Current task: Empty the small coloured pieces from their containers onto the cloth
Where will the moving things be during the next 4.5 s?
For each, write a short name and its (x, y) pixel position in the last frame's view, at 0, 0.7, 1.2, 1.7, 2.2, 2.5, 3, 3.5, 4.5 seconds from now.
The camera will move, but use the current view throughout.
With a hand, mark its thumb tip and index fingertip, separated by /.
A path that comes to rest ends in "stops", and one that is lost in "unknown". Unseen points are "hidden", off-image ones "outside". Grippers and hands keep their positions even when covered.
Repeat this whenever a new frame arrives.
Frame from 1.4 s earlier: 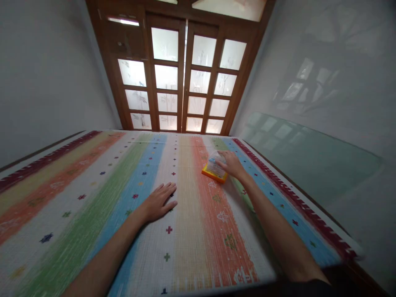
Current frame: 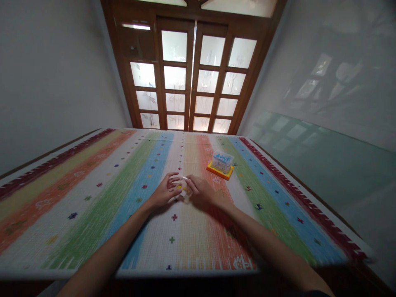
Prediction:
small clear plastic box (yellow pieces): (180, 186) (134, 167) (135, 167) (123, 165) (99, 171) (93, 177) stops
clear plastic box (blue pieces): (223, 158) (222, 158) (221, 158) (222, 155) (182, 198) (179, 202) (177, 201) (177, 198) (139, 175)
bunch of small blue pieces: (223, 158) (222, 158) (221, 159) (222, 155) (182, 198) (178, 202) (177, 200) (177, 198) (137, 177)
left hand: (182, 190)/(179, 176) (135, 175)/(132, 164) (126, 173)/(136, 170) (119, 174)/(123, 167) (111, 173)/(91, 171) (106, 179)/(86, 185) (175, 213)/(179, 192) (183, 209)/(180, 188) (140, 180)/(131, 164)
right hand: (185, 182)/(184, 184) (210, 159)/(208, 162) (221, 163)/(221, 158) (219, 156)/(222, 153) (186, 208)/(183, 196) (184, 210)/(182, 204) (177, 210)/(178, 204) (181, 196)/(182, 194) (181, 172)/(177, 176)

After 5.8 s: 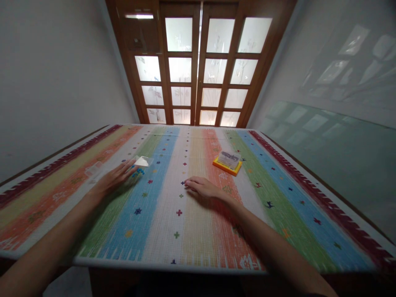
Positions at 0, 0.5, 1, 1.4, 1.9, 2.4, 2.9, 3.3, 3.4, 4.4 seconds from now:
clear plastic box (blue pieces): (140, 162) (124, 155) (115, 155) (111, 158) (105, 159) (110, 158) stops
clear plastic box (brown pieces): (230, 158) (230, 158) (230, 158) (230, 158) (228, 157) (227, 157) (225, 155) (198, 185) (194, 188) (175, 207)
bunch of small brown pieces: (230, 157) (230, 157) (230, 157) (230, 157) (228, 156) (227, 156) (226, 155) (198, 183) (195, 187) hidden
left hand: (127, 174)/(138, 170) (125, 165)/(121, 155) (127, 162)/(117, 165) (121, 165)/(112, 171) (115, 169)/(109, 173) (118, 169)/(115, 172) (134, 173)/(132, 166) (150, 168)/(144, 162) (150, 167)/(147, 164) (148, 169)/(151, 166)
right hand: (187, 185)/(186, 191) (188, 185)/(185, 188) (189, 187)/(186, 190) (189, 188)/(187, 191) (213, 162)/(209, 161) (223, 162)/(223, 153) (220, 160)/(221, 149) (197, 194)/(192, 178) (194, 200)/(189, 183) (176, 212)/(173, 204)

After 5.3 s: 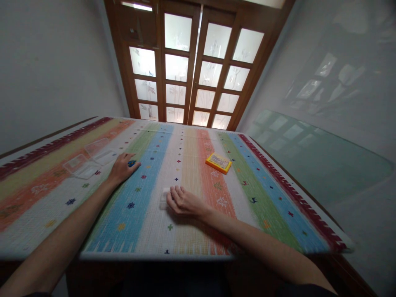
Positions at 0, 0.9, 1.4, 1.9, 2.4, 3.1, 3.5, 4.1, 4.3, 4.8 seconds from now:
clear plastic box (brown pieces): (169, 199) (166, 199) (167, 198) (171, 199) (148, 186) (115, 154) (127, 155) (130, 154) (121, 147) (127, 139)
bunch of small brown pieces: hidden hidden hidden (174, 197) (149, 184) (116, 159) (124, 161) (127, 163) stops
left hand: (138, 162)/(136, 157) (165, 207)/(170, 190) (167, 206)/(172, 191) (166, 206)/(162, 174) (142, 191)/(138, 164) (121, 160)/(112, 145) (118, 162)/(126, 149) (114, 163)/(130, 158) (112, 162)/(122, 151) (130, 150)/(120, 136)
right hand: (170, 202)/(166, 195) (168, 208)/(164, 196) (169, 206)/(166, 196) (179, 177)/(175, 179) (183, 185)/(179, 188) (187, 194)/(182, 196) stops

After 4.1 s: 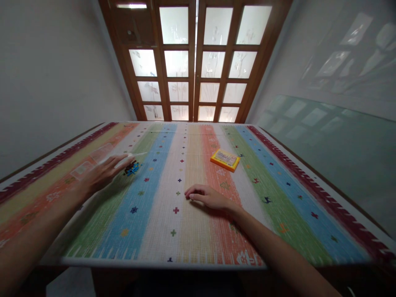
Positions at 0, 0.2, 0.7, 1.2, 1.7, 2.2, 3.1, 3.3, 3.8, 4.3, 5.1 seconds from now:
clear plastic box (brown pieces): (131, 158) (122, 151) (129, 142) (135, 147) stops
clear plastic box (cream pieces): (226, 158) (226, 158) (226, 158) (226, 158) (226, 158) (226, 158) (225, 157) (216, 160) (191, 189) (191, 189) (194, 191)
left hand: (117, 168)/(132, 161) (114, 167)/(123, 155) (133, 153)/(122, 140) (139, 154)/(133, 156) (131, 156)/(131, 158) (145, 164)/(141, 160) (140, 165)/(143, 164) (138, 166)/(140, 164) (141, 165)/(142, 167) (143, 163)/(143, 165) (188, 206)/(189, 176)
right hand: (190, 198)/(187, 200) (190, 198)/(187, 199) (190, 198)/(187, 200) (191, 197)/(187, 198) (190, 197)/(187, 199) (190, 197)/(187, 198) (223, 159)/(223, 155) (216, 162)/(217, 155) (195, 196)/(195, 192) (194, 190)/(192, 188) (200, 166)/(198, 175)

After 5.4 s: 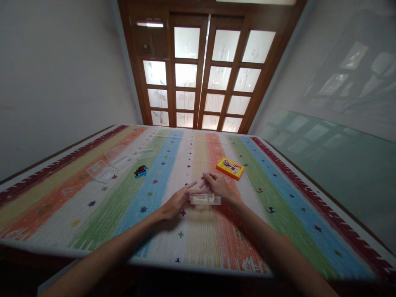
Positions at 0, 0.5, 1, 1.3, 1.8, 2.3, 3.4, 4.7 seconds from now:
clear plastic box (cream pieces): (204, 197) (199, 201) (186, 193) (183, 192) (182, 190) (160, 183) (127, 161) (149, 166)
left hand: (192, 191)/(203, 191) (193, 206)/(194, 183) (182, 198)/(181, 175) (180, 198)/(179, 175) (180, 197)/(177, 175) (160, 188)/(155, 167) (123, 173)/(121, 153) (140, 178)/(153, 170)
right hand: (201, 173)/(202, 181) (197, 169)/(198, 177) (191, 180)/(194, 184) (190, 178)/(192, 183) (192, 179)/(192, 184) (190, 188)/(185, 185) (194, 198)/(189, 198) (194, 199)/(190, 199)

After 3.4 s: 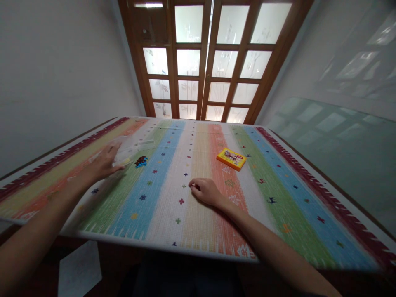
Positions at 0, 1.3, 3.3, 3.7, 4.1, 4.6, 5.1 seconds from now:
clear plastic box (cream pieces): (126, 152) (148, 156) (173, 146) (170, 142) (166, 138) stops
yellow hinged plastic case: (231, 158) (231, 158) (231, 158) (231, 158) (231, 158) (229, 157) (196, 180)
left hand: (124, 164)/(121, 143) (139, 168)/(153, 161) (174, 158)/(173, 155) unknown
right hand: (193, 188)/(188, 188) (193, 188)/(189, 189) (192, 190)/(190, 190) (192, 190)/(190, 191) (195, 185)/(193, 186) (226, 164)/(230, 157) (199, 193)/(202, 180)

